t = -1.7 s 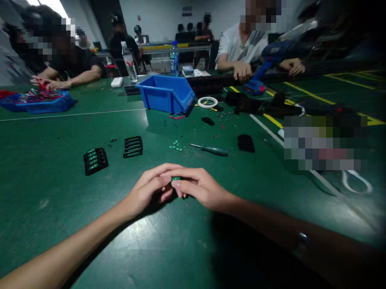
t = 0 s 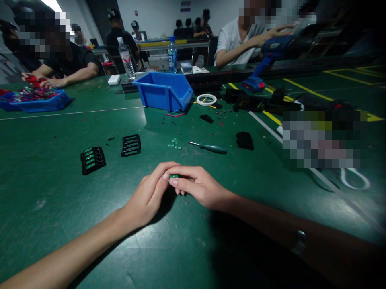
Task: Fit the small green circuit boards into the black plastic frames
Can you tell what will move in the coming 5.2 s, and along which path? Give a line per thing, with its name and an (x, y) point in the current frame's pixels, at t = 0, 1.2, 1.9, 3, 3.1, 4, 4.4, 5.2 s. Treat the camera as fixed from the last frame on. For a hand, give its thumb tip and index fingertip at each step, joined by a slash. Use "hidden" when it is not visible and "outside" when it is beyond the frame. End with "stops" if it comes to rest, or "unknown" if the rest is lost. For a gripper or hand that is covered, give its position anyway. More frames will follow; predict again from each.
right hand: (171, 182)/(163, 182) (171, 181)/(161, 179) (171, 182)/(158, 174) (171, 182)/(166, 189) (171, 181)/(167, 189) (171, 180)/(160, 179) (171, 181)/(161, 182) (175, 178)/(159, 176)

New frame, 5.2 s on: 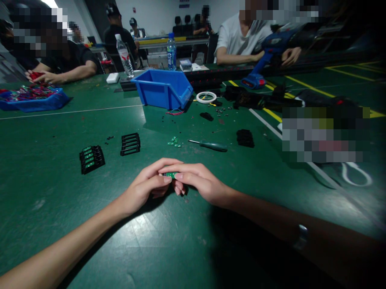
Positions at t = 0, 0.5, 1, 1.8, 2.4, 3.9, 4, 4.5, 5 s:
left hand: (172, 177)/(182, 165) (172, 178)/(182, 165) (173, 178)/(182, 165) (173, 179)/(182, 165) (174, 179)/(181, 165) (171, 170)/(180, 165) stops

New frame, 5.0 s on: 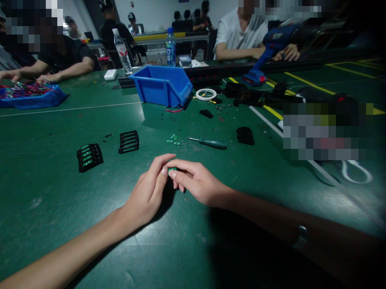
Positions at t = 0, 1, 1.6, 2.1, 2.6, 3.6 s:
green circuit board in black frame: (173, 170) (171, 171) (171, 171) (168, 171) stops
left hand: (168, 169)/(176, 157) (170, 172)/(176, 160) (168, 173)/(174, 159) (166, 171)/(169, 154) (162, 172)/(168, 160) (162, 175)/(170, 161)
right hand: (170, 174)/(161, 173) (170, 173)/(159, 169) (170, 174)/(159, 170) (168, 173)/(155, 168) (164, 174)/(151, 170) (164, 176)/(152, 174)

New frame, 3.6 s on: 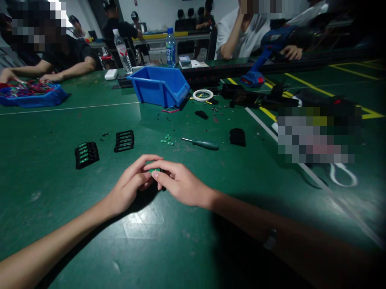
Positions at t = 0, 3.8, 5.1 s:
green circuit board in black frame: (156, 171) hidden (166, 146)

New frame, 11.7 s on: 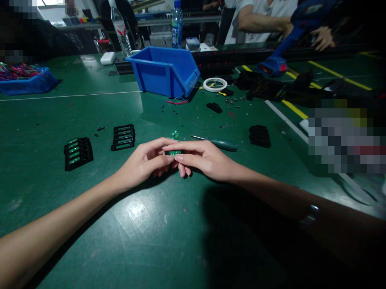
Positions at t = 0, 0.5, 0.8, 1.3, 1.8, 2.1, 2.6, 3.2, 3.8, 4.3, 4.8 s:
green circuit board in black frame: (174, 153) (174, 153) (174, 153) (174, 154) (174, 153) (174, 153) (174, 153) (174, 153) (175, 152) (172, 157) (173, 172)
left hand: (177, 158)/(183, 147) (177, 158)/(184, 148) (177, 158)/(184, 148) (178, 158)/(184, 148) (177, 158)/(184, 148) (177, 159)/(183, 148) (177, 159)/(183, 149) (177, 159)/(183, 148) (172, 147)/(181, 146) (172, 153)/(180, 158) (172, 171)/(179, 176)
right hand: (176, 158)/(161, 151) (177, 158)/(161, 152) (178, 159)/(161, 152) (178, 158)/(162, 151) (179, 158)/(161, 152) (178, 159)/(162, 152) (178, 158)/(161, 152) (175, 159)/(161, 151) (173, 158)/(160, 150) (168, 162)/(160, 154) (170, 178)/(160, 164)

